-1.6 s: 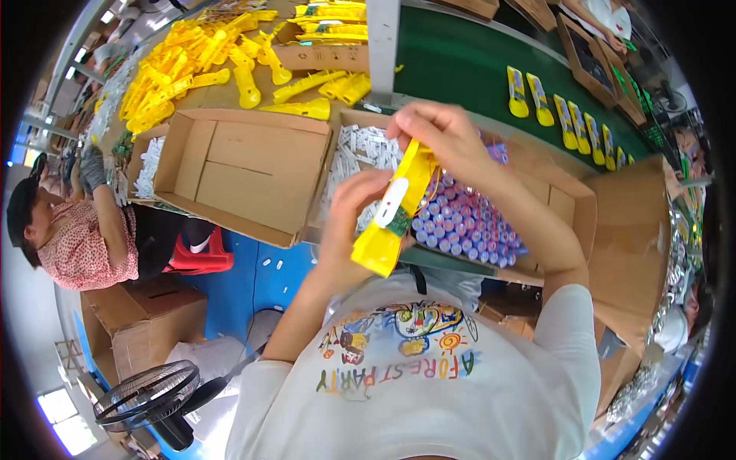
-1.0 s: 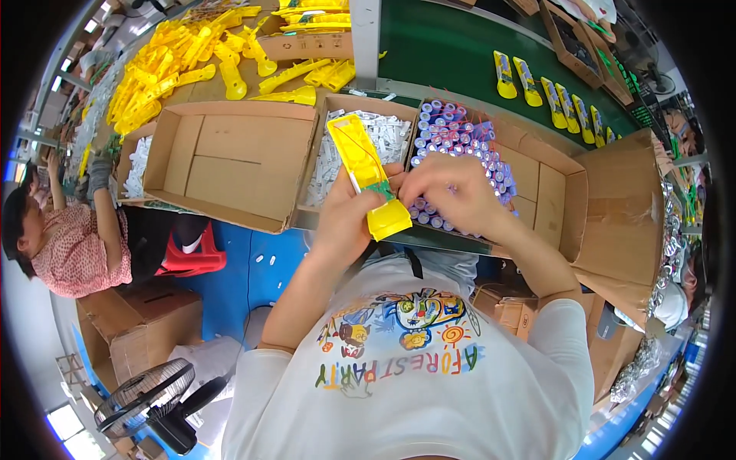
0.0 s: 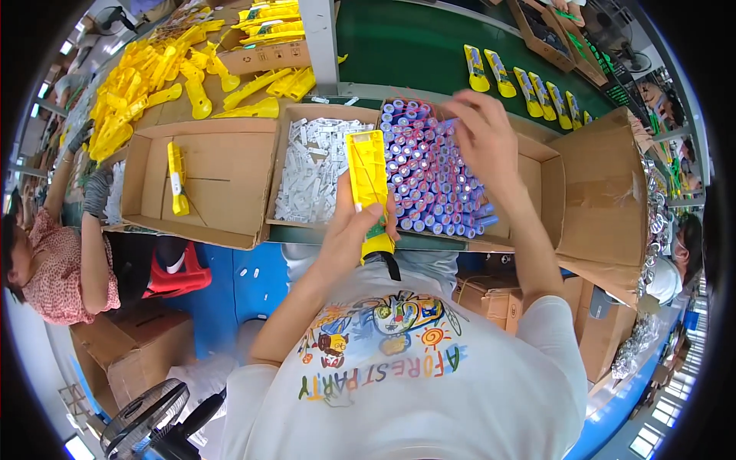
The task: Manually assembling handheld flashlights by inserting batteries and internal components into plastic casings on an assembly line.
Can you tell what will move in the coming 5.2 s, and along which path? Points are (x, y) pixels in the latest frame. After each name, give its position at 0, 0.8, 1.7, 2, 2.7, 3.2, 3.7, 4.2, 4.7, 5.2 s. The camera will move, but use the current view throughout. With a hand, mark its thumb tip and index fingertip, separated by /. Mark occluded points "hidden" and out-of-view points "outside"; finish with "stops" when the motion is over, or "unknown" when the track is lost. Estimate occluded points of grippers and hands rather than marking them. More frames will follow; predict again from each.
yellow flashlight casing: (370, 193) (366, 186) (392, 205) (360, 199) (301, 211) (329, 197) (479, 77) (484, 65) stops
yellow flashlight casing: (177, 178) (177, 178) (177, 178) (177, 178) (177, 178) (177, 178) (196, 173) (320, 161) (345, 161) (368, 173)
purple cylindrical battery: hidden hidden (403, 191) (380, 189) (312, 188) (345, 185) (417, 115) (479, 62) stops
left hand: (376, 205)/(377, 170) (375, 210)/(370, 181) (404, 227)/(395, 187) (371, 219)/(356, 183) (308, 201)/(311, 189) (322, 205)/(321, 173) (199, 189)/(208, 173) (338, 192)/(334, 145) (352, 183)/(353, 161) (371, 197)/(371, 169)
right hand: (455, 136)/(447, 123) (444, 176)/(446, 167) (386, 195)/(407, 174) (346, 180)/(362, 167) (323, 158)/(317, 150) (334, 127)/(324, 121) (459, 45)/(454, 38) (358, 164)/(352, 153) (369, 169)/(377, 166) (477, 155)/(477, 150)

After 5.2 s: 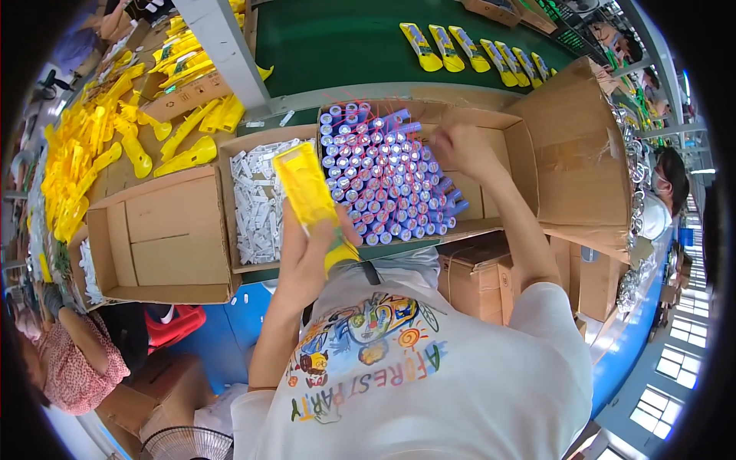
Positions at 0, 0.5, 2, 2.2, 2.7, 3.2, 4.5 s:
yellow flashlight casing: (314, 205) (356, 211) (325, 169) (413, 30) (431, 49) stops
shallow cardboard tray: (159, 239) (159, 239) (159, 239) (159, 239) (85, 214) (59, 135) (59, 135)
cardboard tray of yellow casings: (184, 75) (184, 75) (184, 75) (184, 75) (184, 75) (192, 64) (157, 276)
purple cylindrical battery: hidden (362, 203) (317, 151) (412, 20) (429, 43) stops
left hand: (326, 221)/(320, 191) (367, 234)/(350, 190) (276, 250)/(256, 220) (191, 292)/(167, 296) (90, 279)/(89, 270) (171, 74)/(178, 77) (183, 342)/(164, 326)
right hand: (430, 139)/(430, 133) (358, 196)/(360, 183) (304, 100)/(298, 96) (411, 1)/(411, 1) (300, 44)/(285, 32) (224, 38)/(239, 5) (192, 44)/(220, 9)

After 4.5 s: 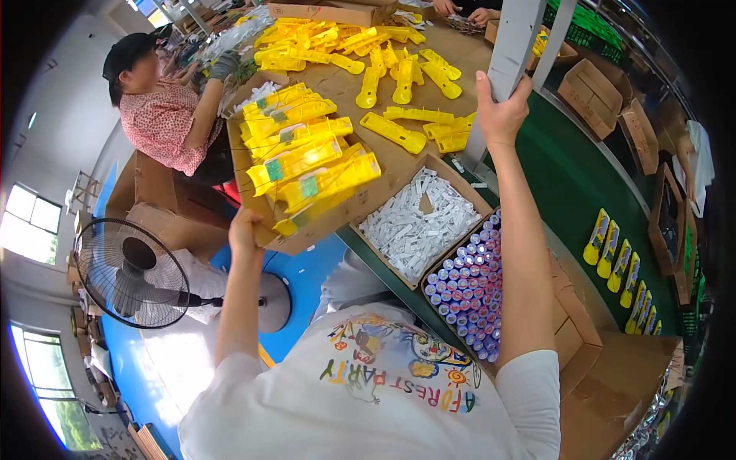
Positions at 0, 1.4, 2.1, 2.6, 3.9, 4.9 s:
yellow flashlight casing: hidden (442, 242) (446, 255) (457, 279) (443, 283) (387, 225)
cardboard tray of yellow casings: (301, 163) (323, 145) stops
purple cylindrical battery: hidden hidden hidden hidden (454, 272) (386, 208)
left hand: (260, 212)/(262, 189) (439, 266)/(452, 232) (441, 274)/(456, 254) (447, 287)/(466, 274) (442, 298)/(463, 273) (396, 224)/(401, 205)
right hand: (479, 74)/(512, 72) (462, 271)/(462, 257) (475, 303)/(478, 297) (445, 304)/(451, 301) (452, 306)/(458, 282) (429, 230)/(435, 216)

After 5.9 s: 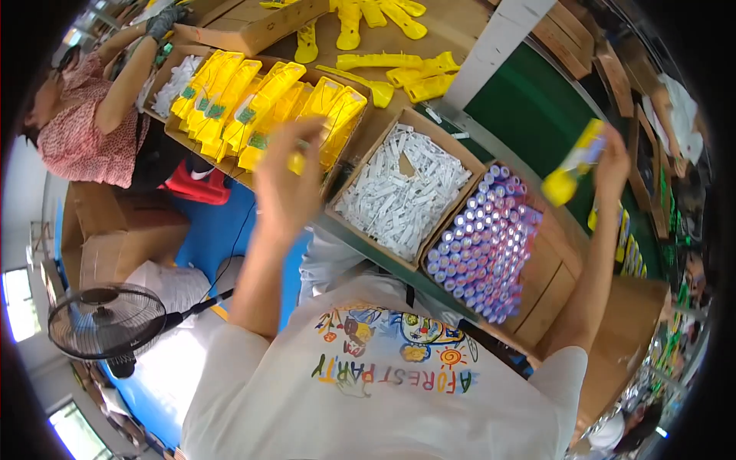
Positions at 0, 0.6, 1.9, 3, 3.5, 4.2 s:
yellow flashlight casing: (576, 162) (591, 199) stops
yellow flashlight casing: hidden (384, 175) (428, 227) (449, 231) (364, 198) (404, 222)
purple cylindrical battery: (587, 154) (593, 190) stops
purple cylindrical battery: hidden hidden hidden (463, 237) (361, 178) (408, 204)
left hand: (320, 146)/(324, 124) (407, 202)/(406, 173) (439, 270)/(459, 246) (448, 273)/(463, 230) (372, 221)/(366, 185) (398, 232)/(405, 220)
right hand: (602, 139)/(596, 127) (417, 233)/(420, 204) (530, 228)/(534, 214) (472, 264)/(478, 260) (401, 186)/(406, 178) (427, 187)/(430, 174)

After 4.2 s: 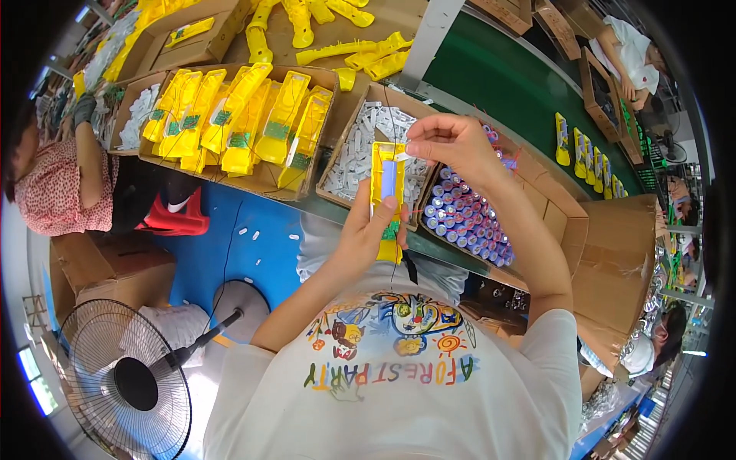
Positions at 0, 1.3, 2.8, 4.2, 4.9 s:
yellow flashlight casing: (389, 201) (558, 129) stops
yellow flashlight casing: hidden (303, 78) (457, 188) (381, 187) (361, 195)
purple cylindrical battery: (389, 184) (554, 121) stops
purple cylindrical battery: hidden hidden hidden (381, 176) (357, 175)
left hand: (393, 195)/(396, 185) (261, 144)/(243, 117) (440, 193)/(447, 182) (403, 210)/(389, 171) (373, 193)/(369, 178)
right hand: (411, 148)/(410, 137) (550, 95)/(549, 87) (445, 218)/(453, 225) (392, 183)/(396, 170) (397, 137)/(394, 134)

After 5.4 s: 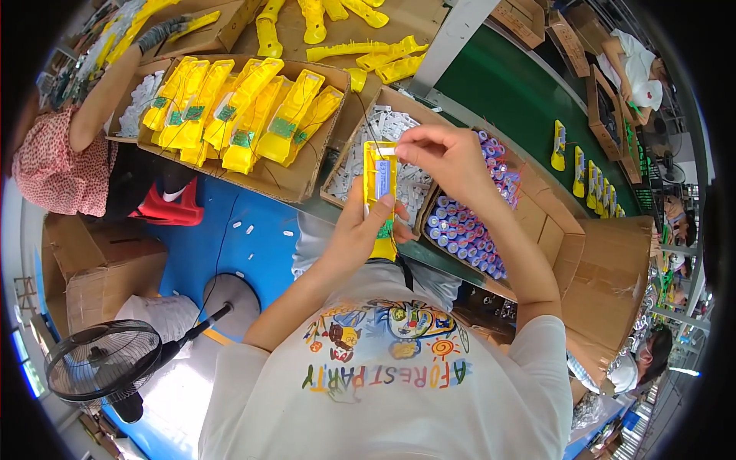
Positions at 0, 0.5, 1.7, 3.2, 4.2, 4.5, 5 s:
yellow flashlight casing: (381, 199) (406, 208) (558, 146) stops
yellow flashlight casing: hidden hidden (301, 93) (447, 217) (374, 192) (389, 194) (452, 201)
purple cylindrical battery: (383, 182) (408, 190) (558, 140) stops
purple cylindrical battery: hidden hidden hidden (468, 209) (374, 171) (394, 181) (462, 183)
small white plastic tab: (388, 151) (404, 150) hidden hidden hidden hidden hidden
small white plastic tab: hidden hidden hidden hidden (391, 127) (398, 145) (462, 148)
left hand: (389, 194)/(387, 182) (416, 203)/(421, 187) (322, 108)/(309, 87) (448, 239)/(448, 184) (382, 191)/(376, 163) (403, 196)/(395, 168) (461, 197)/(464, 177)
right hand: (405, 149)/(404, 144) (417, 151)/(418, 142) (437, 190)/(430, 180) (456, 226)/(461, 222) (399, 136)/(399, 126) (407, 151)/(409, 141) (476, 140)/(467, 135)

